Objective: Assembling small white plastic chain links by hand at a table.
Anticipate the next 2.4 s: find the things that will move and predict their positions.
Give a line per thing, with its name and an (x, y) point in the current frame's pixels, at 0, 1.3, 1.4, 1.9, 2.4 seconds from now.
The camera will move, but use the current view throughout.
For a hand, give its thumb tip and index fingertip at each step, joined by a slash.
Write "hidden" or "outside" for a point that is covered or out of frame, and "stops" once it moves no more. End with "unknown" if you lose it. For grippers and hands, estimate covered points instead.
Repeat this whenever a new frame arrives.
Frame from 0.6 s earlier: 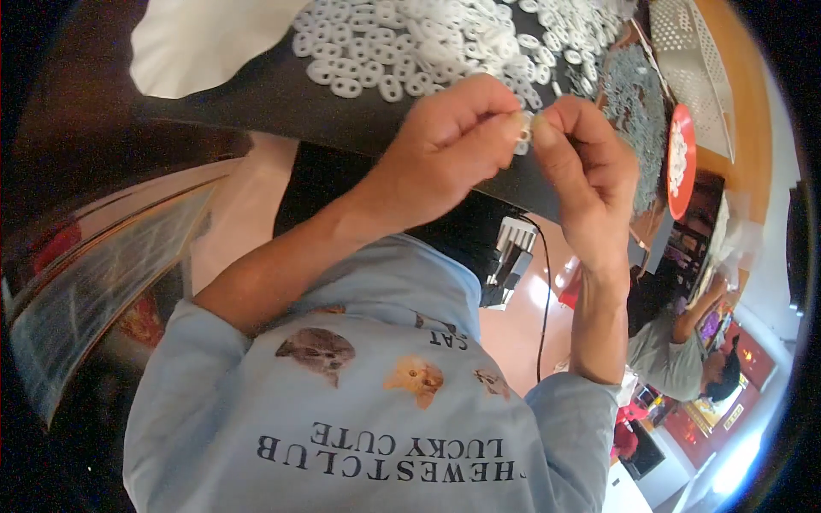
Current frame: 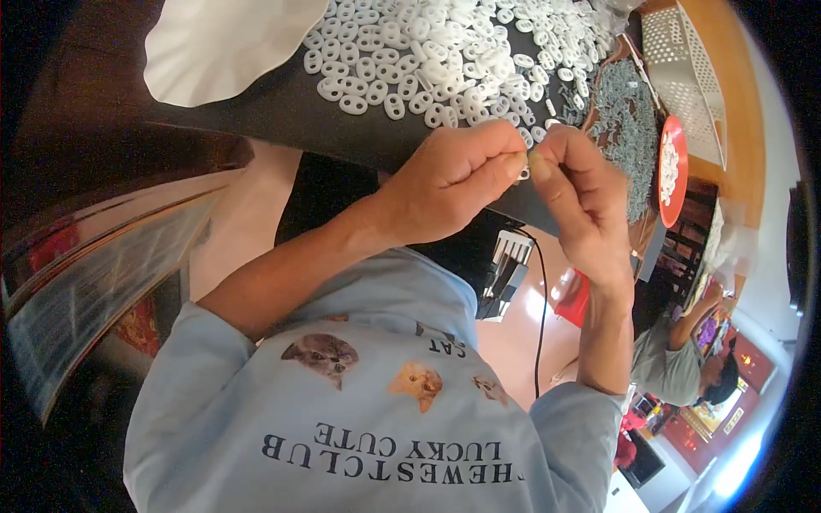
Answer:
right hand: (538, 164)/(544, 179) (537, 159)/(540, 169) (544, 159)/(544, 168) (539, 157)/(542, 163) (533, 23)/(522, 8)

